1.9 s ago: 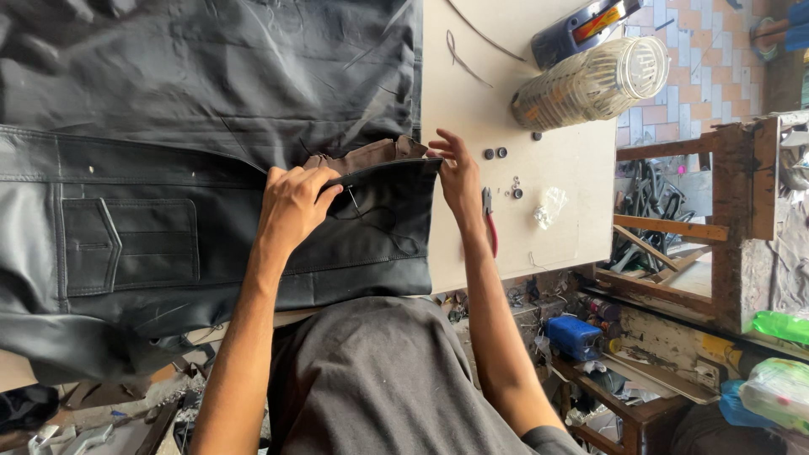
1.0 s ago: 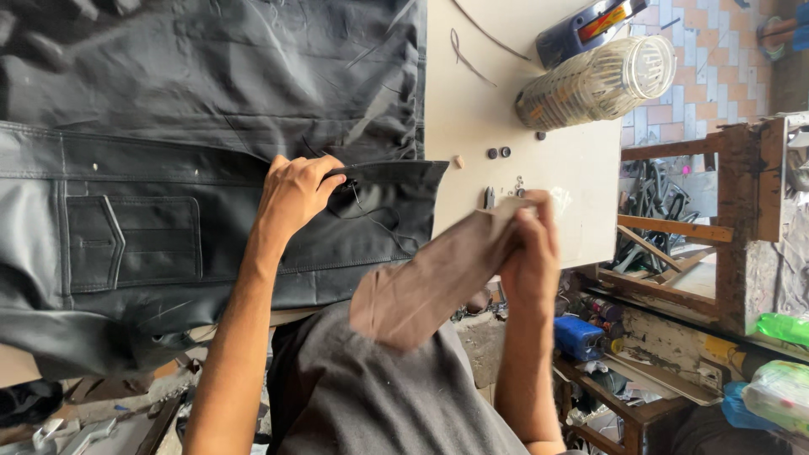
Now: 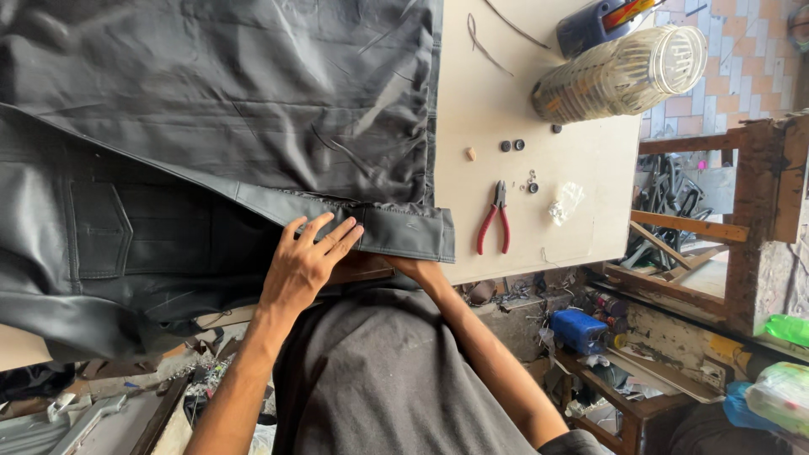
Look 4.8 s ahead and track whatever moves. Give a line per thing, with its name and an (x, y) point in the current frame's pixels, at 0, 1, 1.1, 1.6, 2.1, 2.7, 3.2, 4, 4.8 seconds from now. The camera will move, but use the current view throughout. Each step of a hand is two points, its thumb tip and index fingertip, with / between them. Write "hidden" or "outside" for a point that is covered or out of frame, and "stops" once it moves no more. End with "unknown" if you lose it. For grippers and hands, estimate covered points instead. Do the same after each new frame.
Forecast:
red-handled pliers: (496, 215) (496, 215) (496, 215) (496, 215) (496, 215) (498, 210) (477, 207) (380, 241) (388, 237)
left hand: (333, 249)/(358, 223) (360, 244)/(357, 232) (359, 246)/(354, 234) (360, 243)/(353, 230) (354, 252)/(341, 223) (357, 266)/(344, 235) (341, 247)/(352, 234) stops
right hand: (375, 244)/(377, 224) (376, 250)/(375, 222) (375, 253)/(377, 226) (375, 251)/(380, 221) (435, 258)/(438, 241) (484, 230)/(501, 224) (470, 240)/(470, 212) (412, 274)/(395, 253) (418, 266)/(399, 245)

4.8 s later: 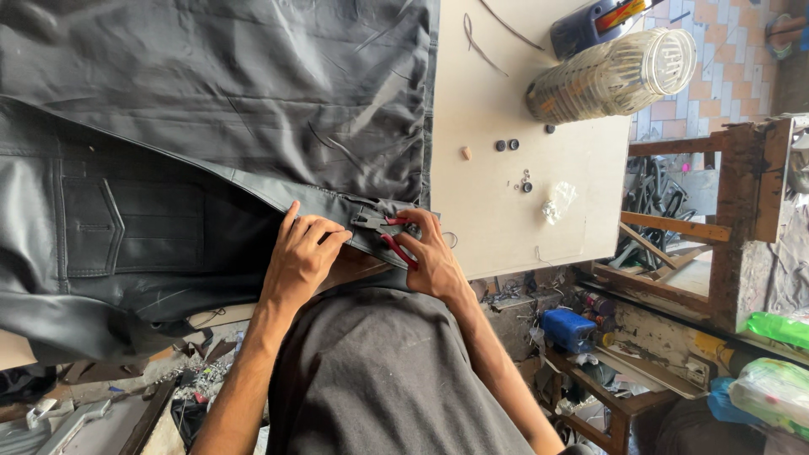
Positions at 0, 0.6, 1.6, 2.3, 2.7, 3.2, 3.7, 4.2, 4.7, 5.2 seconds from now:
red-handled pliers: (389, 233) (384, 227) (411, 196) (662, 157) (785, 138) (517, 183) (505, 200) (501, 210) stops
sewing needle with black thread: (351, 217) (352, 219) (372, 198) (640, 143) (779, 114) (489, 145) (487, 170) (490, 181) (627, 198) (705, 225)
left hand: (338, 242)/(348, 233) (340, 245)/(350, 233) (341, 251)/(359, 240) (327, 277)/(347, 273) (331, 271)/(343, 266) (324, 218)/(323, 209) (326, 207)/(325, 199) (331, 206)/(330, 195) (325, 193)/(322, 182) (338, 199)/(335, 187)
right hand: (414, 264)/(396, 243) (402, 240)/(390, 214) (437, 193)/(426, 178) (780, 115)/(782, 95) (769, 155)/(769, 130) (524, 202)/(517, 172) (491, 213)/(517, 192) (494, 190)/(501, 182) (642, 200)/(638, 196) (716, 237)/(731, 222)

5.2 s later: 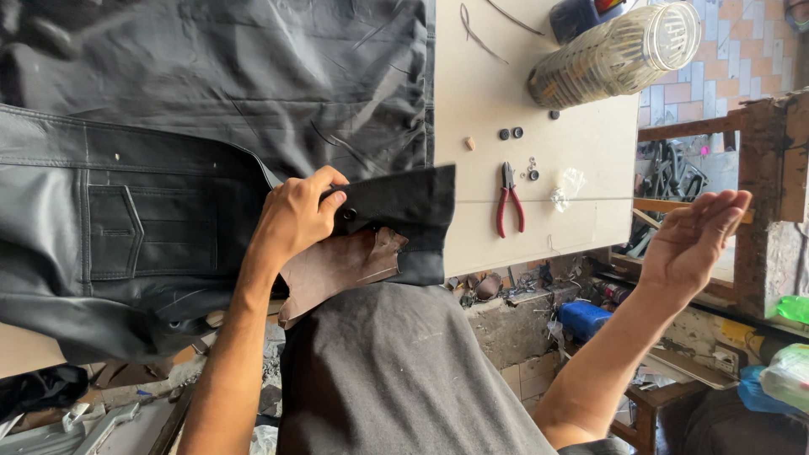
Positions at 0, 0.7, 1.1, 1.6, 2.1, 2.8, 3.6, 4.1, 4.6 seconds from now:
sewing needle with black thread: (720, 202) (725, 190) (745, 193) (749, 173) (722, 203) (664, 227) (357, 216) (351, 216) (352, 212)
left hand: (342, 194)/(339, 183) (372, 173)/(362, 153) (366, 166)/(357, 154) (366, 164)/(356, 154) (372, 167)/(362, 141) (337, 221)/(345, 208) (331, 217)/(323, 217) (332, 218)/(324, 219) (338, 217)/(327, 211)
right hand: (732, 214)/(747, 198) (738, 195)/(750, 188) (753, 199)/(758, 199) (732, 191)/(751, 186) (702, 219)/(726, 201) (668, 233)/(670, 220) (366, 220)/(364, 212) (358, 221)/(357, 213) (360, 217)/(358, 210)

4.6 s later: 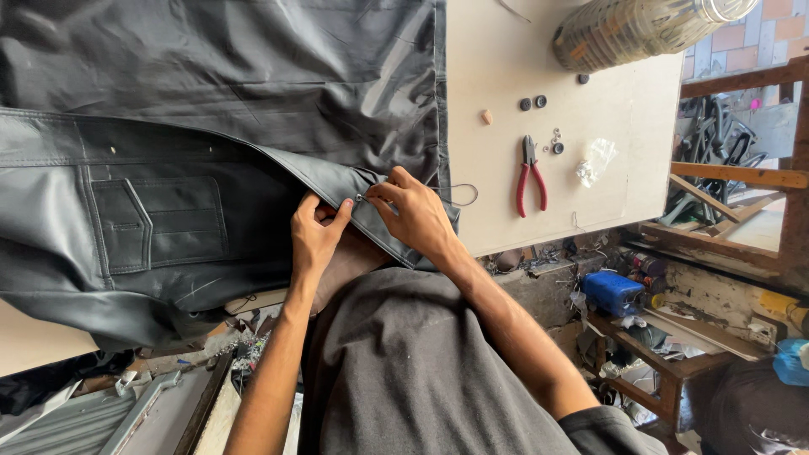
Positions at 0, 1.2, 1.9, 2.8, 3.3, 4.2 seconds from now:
left hand: (351, 202)/(340, 195) (362, 199)/(341, 183) (362, 201)/(341, 190) (360, 203)/(343, 187) (361, 203)/(344, 191) (342, 220)/(342, 205)

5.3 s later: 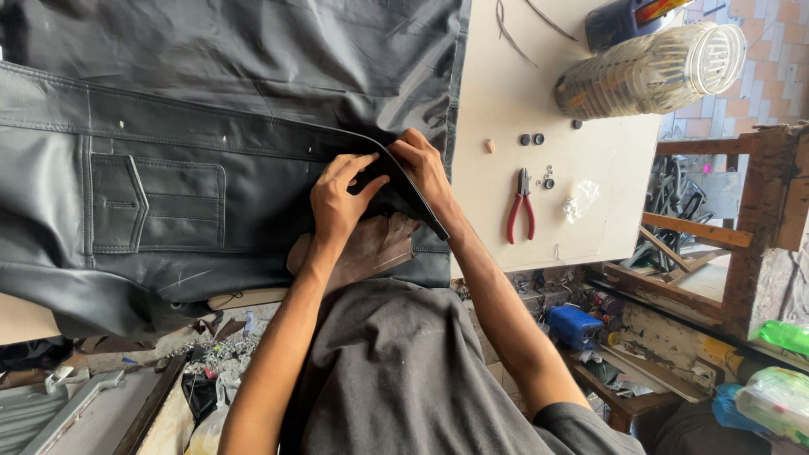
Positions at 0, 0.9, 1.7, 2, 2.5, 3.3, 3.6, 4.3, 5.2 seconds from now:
left hand: (385, 176)/(375, 153) (374, 172)/(372, 150) (376, 170)/(372, 148) (375, 171)/(371, 150) (378, 167)/(372, 149) (374, 168)/(371, 152) (370, 172)/(371, 154) (378, 191)/(374, 168) (374, 192)/(371, 170)
right hand: (391, 162)/(390, 153) (395, 154)/(389, 146) (380, 155)/(386, 149) (383, 155)/(385, 150) (394, 157)/(391, 148) (394, 163)/(384, 150) (389, 167)/(383, 158) (402, 172)/(391, 163) (393, 176)/(383, 171)

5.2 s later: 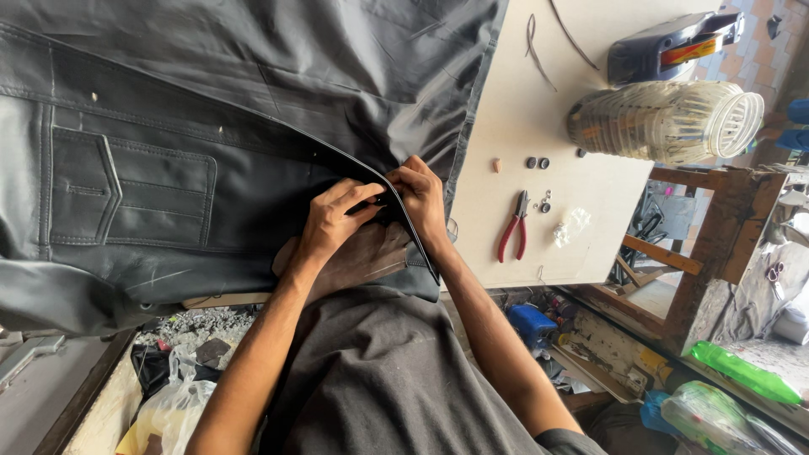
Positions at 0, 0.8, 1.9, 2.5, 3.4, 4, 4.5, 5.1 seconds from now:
black leather jacket: (249, 124) (252, 126) (256, 127) (264, 128) (273, 120) (292, 33) (257, 131) (259, 129)
red-handled pliers: (516, 225) (516, 225) (516, 225) (516, 225) (533, 219) (426, 264) (407, 278) (393, 252)
left hand: (378, 204)/(380, 184) (380, 203)/(383, 179) (380, 199)/(382, 175) (380, 201)/(384, 174) (382, 198)/(382, 175) (386, 198)/(383, 175) (391, 209)/(396, 194) (389, 205)/(377, 189)
right hand: (398, 187)/(388, 182) (397, 184)/(390, 181) (395, 180)/(392, 173) (416, 185)/(402, 169) (520, 229)/(529, 220) (443, 283)/(416, 245) (416, 308)/(407, 283) (403, 277)/(393, 255)

